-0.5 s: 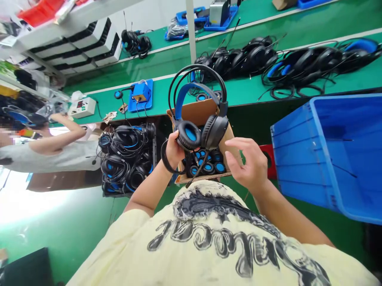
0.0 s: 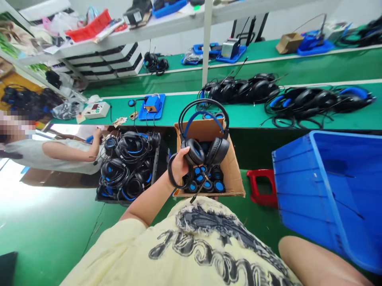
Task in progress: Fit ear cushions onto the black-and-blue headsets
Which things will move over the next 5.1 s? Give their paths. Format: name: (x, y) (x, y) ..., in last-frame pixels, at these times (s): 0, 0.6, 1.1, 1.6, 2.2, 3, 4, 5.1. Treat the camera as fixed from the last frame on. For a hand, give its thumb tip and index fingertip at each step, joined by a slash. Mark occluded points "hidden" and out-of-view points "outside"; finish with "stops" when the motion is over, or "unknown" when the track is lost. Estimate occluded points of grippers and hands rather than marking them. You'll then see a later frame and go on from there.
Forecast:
black-and-blue headset with coiled cable: (204, 137) (226, 150) (237, 160) (217, 156) (215, 134) (209, 132) (135, 170) (211, 145)
left hand: (189, 146)/(195, 149) (211, 175)/(208, 152) (206, 189)/(209, 158) (207, 176)/(211, 155) (191, 142)/(204, 143) (187, 141)/(196, 145) (168, 152)/(184, 150) (194, 151)/(199, 149)

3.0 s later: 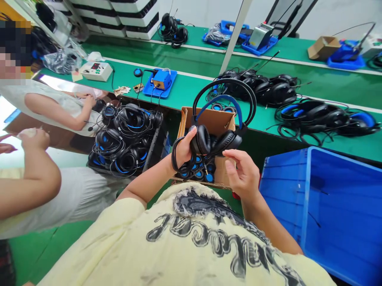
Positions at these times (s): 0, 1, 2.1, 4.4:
black-and-blue headset with coiled cable: (221, 123) (136, 145) (220, 137) (179, 145)
left hand: (195, 128)/(203, 134) (174, 134)/(189, 136) (201, 140)/(205, 139) (182, 134)/(201, 143)
right hand: (226, 164)/(225, 153) (239, 193)/(239, 186) (208, 144)/(206, 130) (221, 186)/(205, 173)

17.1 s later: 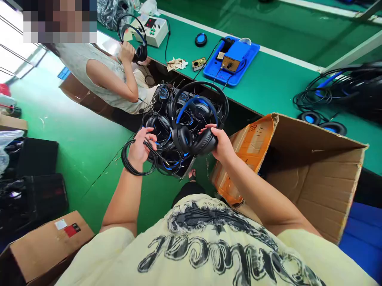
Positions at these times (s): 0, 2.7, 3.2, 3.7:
right hand: (210, 129)/(207, 127) outside outside outside

